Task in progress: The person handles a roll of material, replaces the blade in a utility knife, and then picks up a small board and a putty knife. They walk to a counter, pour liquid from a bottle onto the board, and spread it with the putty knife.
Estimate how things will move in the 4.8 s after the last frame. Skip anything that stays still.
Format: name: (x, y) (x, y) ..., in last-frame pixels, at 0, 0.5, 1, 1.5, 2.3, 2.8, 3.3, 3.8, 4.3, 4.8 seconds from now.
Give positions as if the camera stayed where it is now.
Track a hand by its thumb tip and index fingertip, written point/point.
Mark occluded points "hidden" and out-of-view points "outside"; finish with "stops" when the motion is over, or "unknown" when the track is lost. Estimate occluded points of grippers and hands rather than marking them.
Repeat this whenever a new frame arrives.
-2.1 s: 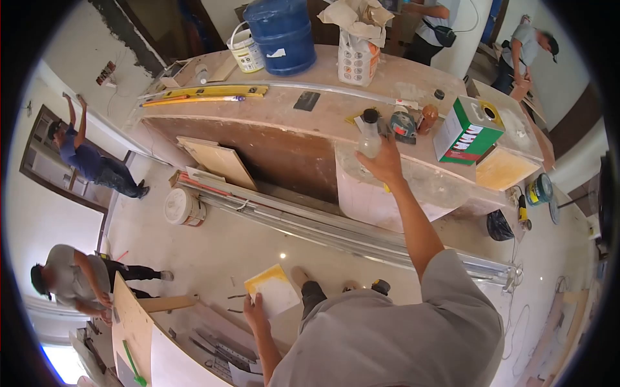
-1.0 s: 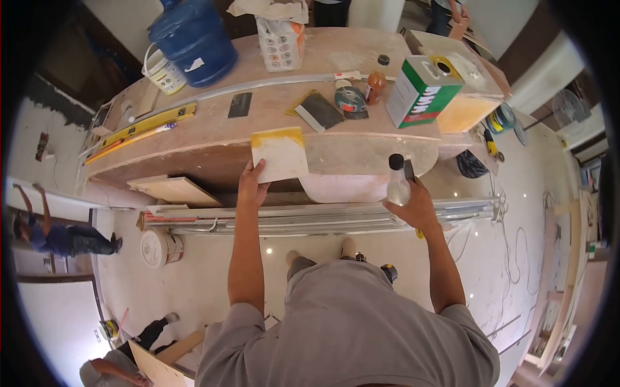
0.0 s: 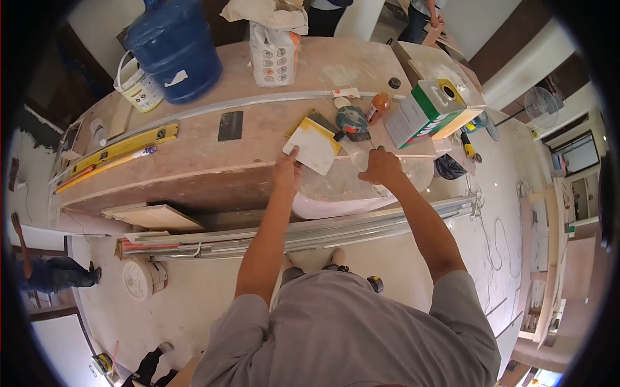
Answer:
small white board with yellow edge: (313, 146) (314, 140) (315, 139) (311, 141) (308, 130) (311, 143) (312, 143) (312, 144) (312, 145) (310, 125)
clear bottle with black cap: (359, 158) (353, 146) (341, 132) (345, 141) (361, 135) (348, 147) (345, 145) (349, 155) (347, 148) (364, 148)
left hand: (295, 147)/(295, 141) (303, 140)/(302, 135) (303, 138)/(302, 133) (301, 141)/(299, 135) (302, 147)/(309, 133) (309, 165)/(319, 153) (311, 166)/(320, 155) (310, 167)/(320, 155) (308, 167)/(318, 156) (301, 142)/(309, 128)
right hand: (365, 177)/(375, 160) (367, 164)/(373, 151) (358, 145)/(362, 135) (363, 155)/(364, 147) (370, 153)/(380, 136) (364, 164)/(368, 148) (361, 161)/(364, 149) (364, 169)/(368, 156) (364, 162)/(366, 149) (364, 172)/(378, 153)

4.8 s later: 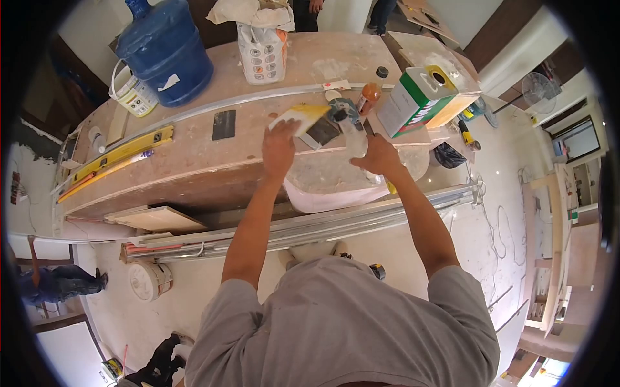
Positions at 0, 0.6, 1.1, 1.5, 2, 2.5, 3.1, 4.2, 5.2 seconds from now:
small white board with yellow edge: (299, 119) (230, 172) (245, 173) (257, 186) (249, 202) (234, 167) (236, 163) stops
clear bottle with black cap: (355, 138) (271, 119) (262, 118) stops
putty knife with yellow handle: (381, 160) (287, 137) (301, 131) (352, 194) (321, 191) (286, 200) (257, 160) (244, 154) (257, 156)
left hand: (291, 136)/(298, 122) (226, 189)/(223, 179) (240, 189)/(238, 179) (254, 203)/(252, 193) (249, 220)/(244, 212) (229, 181)/(228, 173) (236, 171)/(239, 168) stops
right hand: (355, 162)/(369, 142) (266, 135)/(277, 110) (293, 125)/(291, 106) (342, 180)/(337, 172) (297, 181)/(302, 182) (268, 189)/(275, 179) (250, 165)/(254, 155) (245, 161)/(249, 154) (257, 165)/(264, 159)

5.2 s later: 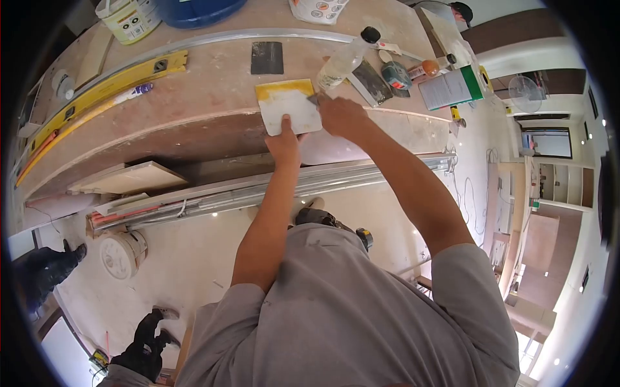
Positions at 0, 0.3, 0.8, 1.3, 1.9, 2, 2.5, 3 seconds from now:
small white board with yellow edge: (288, 106) (285, 106) (285, 104) (282, 105) (282, 98) (274, 102) (281, 90) (281, 92)
putty knife with yellow handle: (321, 103) (314, 112) (301, 112) (288, 100) (271, 112) (269, 99) (266, 99) (275, 95)
right hand: (323, 114)/(326, 108) (314, 117)/(319, 110) (303, 120)/(303, 106) (290, 110)/(290, 97) (276, 123)/(273, 110) (274, 109)/(274, 98) (274, 113)/(270, 100) (284, 110)/(283, 99)

